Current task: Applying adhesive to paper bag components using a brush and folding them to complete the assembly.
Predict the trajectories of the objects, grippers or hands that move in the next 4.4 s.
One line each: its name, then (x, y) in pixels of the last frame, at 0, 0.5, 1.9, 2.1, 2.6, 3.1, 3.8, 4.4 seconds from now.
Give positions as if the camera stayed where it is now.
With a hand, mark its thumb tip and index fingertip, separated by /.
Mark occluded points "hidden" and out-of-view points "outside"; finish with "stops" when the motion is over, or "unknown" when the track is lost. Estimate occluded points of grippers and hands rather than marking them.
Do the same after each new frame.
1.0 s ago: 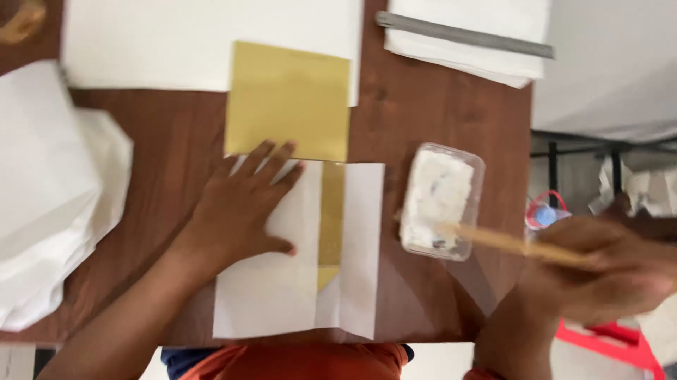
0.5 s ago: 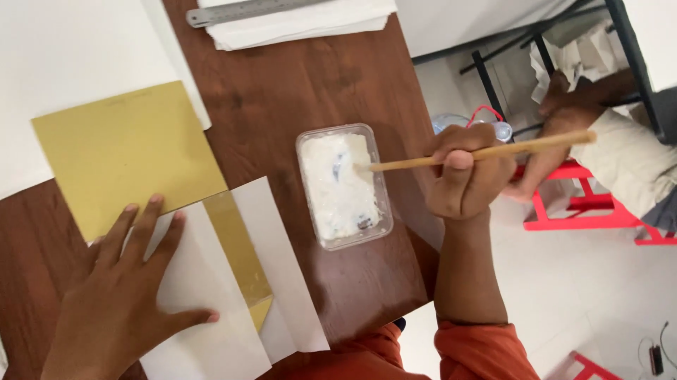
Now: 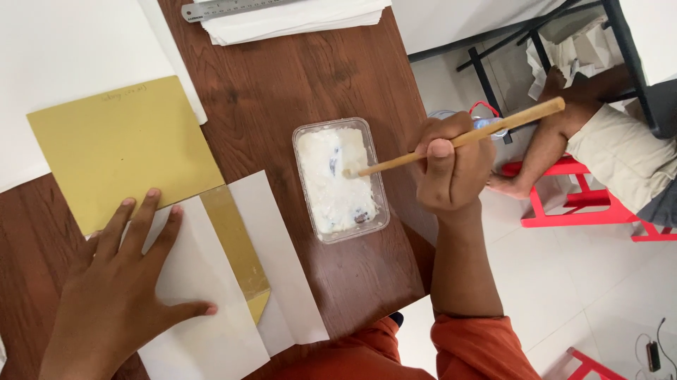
wooden glue brush: (457, 141) (431, 160) (446, 170) (380, 218) outside outside outside outside
left hand: (214, 312)/(175, 211) (217, 311)/(176, 215) (217, 312)/(175, 215) (220, 311)/(177, 213) (231, 315)/(175, 212) stops
right hand: (440, 138)/(425, 152) (450, 127)/(430, 139) (468, 170)/(448, 151) (493, 154)/(469, 148) outside/(350, 358) outside/(339, 373) outside/(325, 357) (309, 352)/(319, 339)

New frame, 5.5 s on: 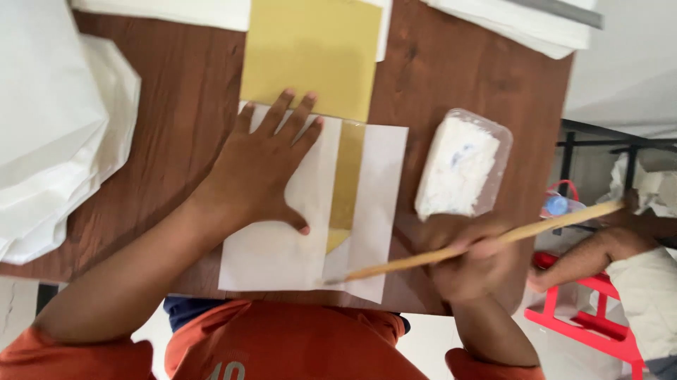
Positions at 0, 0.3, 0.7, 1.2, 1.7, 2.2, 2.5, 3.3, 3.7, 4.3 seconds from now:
wooden glue brush: (473, 245) (570, 166) (506, 171) (499, 177) (489, 185) stops
clear plastic tub of white paste: (463, 169) (463, 169) (463, 169) (463, 169) (463, 169) (445, 178) stops
white folded paper bag sheet: (312, 203) (312, 203) (312, 203) (312, 203) (312, 203) (312, 203) (312, 203) (280, 207) stops
left hand: (303, 234)/(319, 121) (301, 233)/(315, 122) (303, 229)/(314, 120) (295, 160)/(307, 129) (289, 159)/(295, 135) (288, 162)/(300, 135) (296, 156)/(301, 126) (287, 162)/(297, 128) (289, 164)/(300, 127) (294, 164)/(315, 123)
right hand: (496, 232)/(468, 239) (630, 162)/(598, 167) (544, 176)/(528, 182) (531, 173)/(507, 190) (474, 223)/(464, 236) (461, 232)/(453, 229) (447, 264)/(428, 269) (303, 260)/(310, 271) (308, 263)/(316, 271) (304, 257)/(319, 271)

